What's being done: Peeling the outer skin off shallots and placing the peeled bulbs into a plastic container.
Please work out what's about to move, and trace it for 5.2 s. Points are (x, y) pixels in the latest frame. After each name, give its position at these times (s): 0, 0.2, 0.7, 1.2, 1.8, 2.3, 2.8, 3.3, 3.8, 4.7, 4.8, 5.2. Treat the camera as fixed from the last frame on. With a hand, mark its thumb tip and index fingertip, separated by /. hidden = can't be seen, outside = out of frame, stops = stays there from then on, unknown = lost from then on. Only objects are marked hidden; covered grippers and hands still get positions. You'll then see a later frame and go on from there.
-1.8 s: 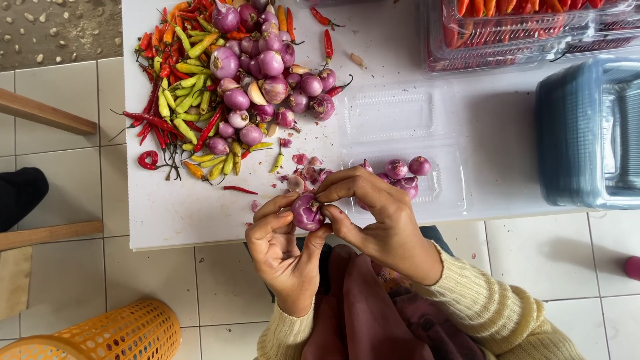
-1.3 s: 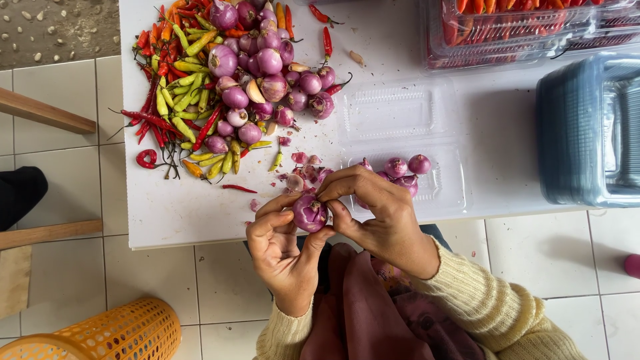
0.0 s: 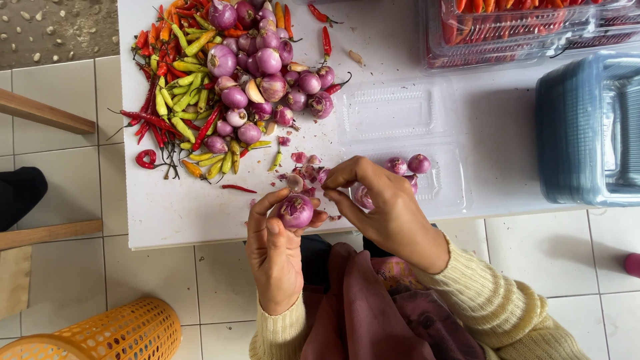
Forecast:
large purple shallot: (296, 211) (300, 215) (312, 220) (310, 224) (288, 227) (285, 224) (408, 188) (429, 191) (423, 197) stops
large pinkish shallot: (320, 105) (320, 105) (320, 105) (320, 105) (320, 105) (320, 105) (320, 105) (320, 105) (320, 105) (320, 105) (316, 107) (323, 138)
left hand: (273, 223)/(286, 194) (278, 229)/(297, 194) (319, 236)/(315, 195) (302, 229)/(323, 203) (263, 231)/(304, 203) (264, 235)/(281, 187) (350, 210)/(338, 185) (360, 206)/(351, 184) (361, 204)/(352, 183) (274, 226)/(287, 184) (268, 227)/(281, 187) (257, 216)/(261, 190)
right hand: (327, 192)/(334, 186) (319, 228)/(314, 211) (333, 235)/(333, 223) (333, 244)/(331, 224) (331, 198)/(328, 199) (302, 210)/(303, 198) (415, 209)/(423, 170) (445, 204)/(441, 180) (440, 202)/(429, 185) (315, 121)/(325, 93) (310, 126)/(320, 84) (320, 164)/(328, 120)

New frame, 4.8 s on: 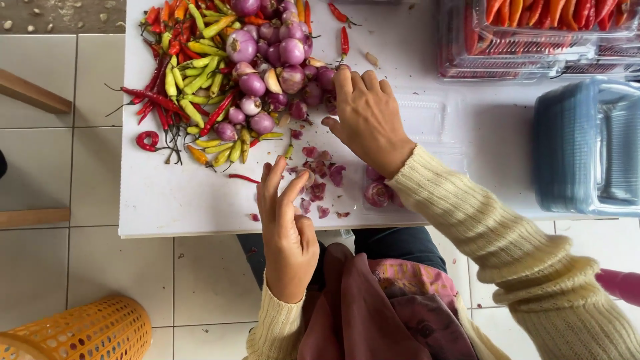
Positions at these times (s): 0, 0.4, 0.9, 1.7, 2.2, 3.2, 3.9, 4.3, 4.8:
large pinkish shallot: (332, 103) (348, 130) (352, 194) (349, 203) (348, 207) (306, 204) (472, 168) (461, 176) (452, 177)
left hand: (285, 217)/(306, 176) (278, 204)/(285, 177) (344, 219)/(327, 180) (355, 223)/(337, 197) (357, 225)/(333, 206) (306, 227)/(286, 203) (429, 189)/(442, 180) (438, 175)/(436, 164) (437, 180)/(437, 169)
right hand: (324, 122)/(341, 79) (344, 156)/(359, 113) (356, 221)/(373, 187) (371, 200)/(369, 193) (370, 192)/(369, 194) (321, 177)/(324, 167) (471, 184)/(487, 150) (469, 191)/(481, 169) (466, 185)/(470, 173)

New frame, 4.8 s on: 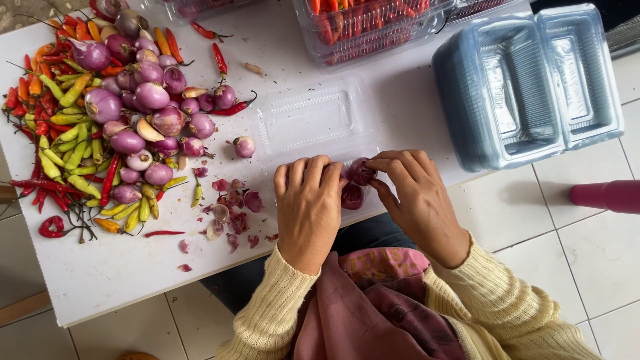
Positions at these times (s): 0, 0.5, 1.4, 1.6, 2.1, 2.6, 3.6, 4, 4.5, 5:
small pale shallot: (244, 147) (244, 147) (244, 147) (240, 150) (233, 245) (291, 243) (371, 188) (371, 184) (365, 183) (359, 186)
left hand: (345, 180)/(339, 169) (334, 178)/(334, 173) (211, 250)/(201, 255) (201, 259)/(193, 256) (219, 269)/(213, 234) (284, 262)/(269, 244) (369, 207)/(355, 186) (358, 199)/(351, 184) (292, 212)/(282, 195) (293, 219)/(288, 208)
right hand: (371, 179)/(368, 167) (370, 169)/(366, 157) (242, 182)/(234, 186) (234, 158)/(227, 142) (232, 271)/(204, 246) (303, 257)/(299, 234) (380, 198)/(371, 176) (372, 197)/(373, 178) (372, 192)/(367, 176) (371, 188)/(365, 175)

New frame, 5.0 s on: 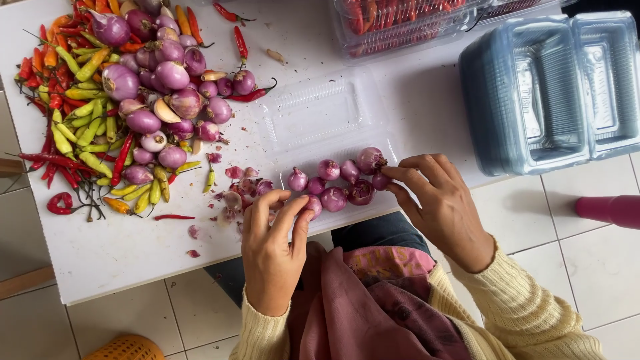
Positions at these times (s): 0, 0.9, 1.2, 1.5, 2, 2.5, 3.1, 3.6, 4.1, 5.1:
large purple shallot: (361, 192) (361, 192) (361, 192) (361, 192) (361, 192) (361, 192) (361, 208) (363, 206) (350, 181) (346, 165)
large pinkish shallot: (370, 160) (370, 160) (370, 160) (370, 160) (370, 160) (370, 160) (371, 177) (378, 173) (368, 144) (361, 125)
small pale shallot: (381, 180) (388, 174) (387, 175) (384, 178) (382, 199) (382, 199) (382, 203) (386, 202) hidden hidden
clear plastic clamshell container: (326, 146) (326, 146) (326, 146) (326, 146) (326, 146) (326, 146) (336, 199) (342, 194) (326, 164) (321, 146)
left hand: (310, 209)/(305, 198) (370, 197)/(358, 189) (370, 194)/(358, 186) (376, 196)/(360, 183) (268, 188)/(261, 170) (260, 205)/(253, 182) (290, 206)/(258, 178) (288, 203)/(258, 172) (258, 158)/(229, 115) (271, 80)/(250, 55)
right hand: (390, 184)/(386, 170) (384, 185)/(396, 176) (385, 186)/(388, 175) (379, 183)/(384, 177) (395, 137)/(395, 105) (402, 162)/(398, 127) (401, 206)/(413, 167) (411, 206)/(409, 186) (393, 166)/(374, 149) (394, 153)/(370, 131)

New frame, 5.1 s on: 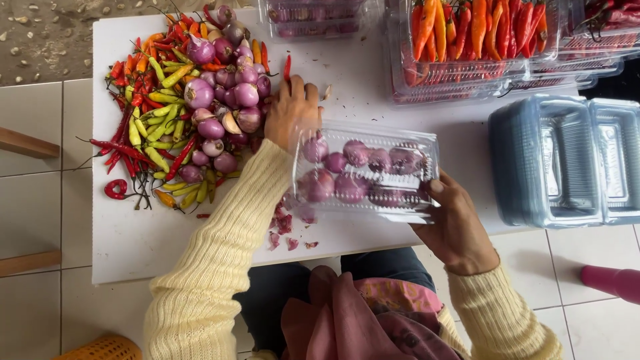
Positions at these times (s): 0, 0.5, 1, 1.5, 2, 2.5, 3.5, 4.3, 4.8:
large purple shallot: (385, 193) (350, 152) (320, 90) (320, 89) (321, 90) (328, 92) (337, 84) stops
large pinkish shallot: (405, 160) (372, 122) (345, 72) (345, 71) (345, 70) (350, 70) (353, 57) stops
small pale shallot: hidden hidden (345, 93) (345, 92) hidden hidden (358, 80) stops
clear plastic clamshell container: (365, 173) (324, 132) (304, 78) (306, 76) (308, 75) (316, 77) (324, 70) stops
left hand: (319, 111)/(307, 88) (325, 131)/(309, 116) (344, 107)/(332, 66) (340, 164)/(313, 125) (334, 148)/(309, 126) (299, 108)/(296, 90) (311, 97)/(307, 79) (350, 93)/(340, 62) (557, 218)/(557, 204)
right hand: (434, 188)/(411, 166) (390, 135)/(370, 131) (352, 78)/(344, 80) (351, 77)/(345, 82) (345, 82)/(344, 84) (357, 79)/(357, 86) (367, 99)/(360, 97) (568, 221)/(596, 195) (549, 226)/(571, 199)

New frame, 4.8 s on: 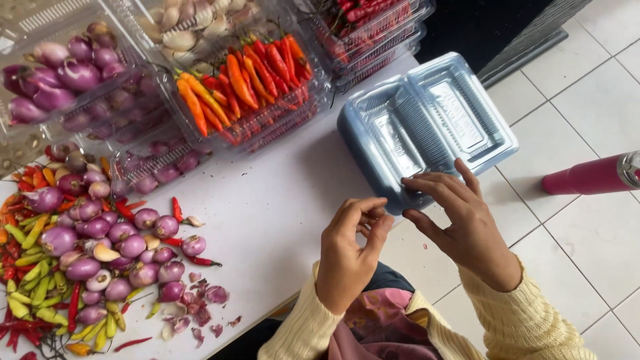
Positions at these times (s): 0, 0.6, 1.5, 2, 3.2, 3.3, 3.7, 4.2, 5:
clear plastic clamshell container: (432, 125) (433, 126) (488, 107) (282, 295) (256, 242) stops
small dark purple shallot: (172, 291) (172, 291) (172, 291) (172, 291) (172, 291) (172, 291) (149, 304) (234, 316) (233, 329)
left hand: (386, 218)/(384, 202) (400, 195)/(388, 180) (370, 243)/(376, 226) (201, 343)/(236, 286) (147, 310)/(132, 313) (165, 300)/(141, 308) (143, 318)/(119, 313) (219, 347)/(200, 326) (221, 353)/(202, 338)
right hand: (403, 216)/(405, 185) (418, 197)/(417, 194) (579, 179)/(562, 189) (352, 344)/(349, 343) (313, 260)/(302, 248) (317, 257)/(307, 246) (299, 259)/(293, 247) (230, 338)/(223, 309) (220, 332)/(221, 326)

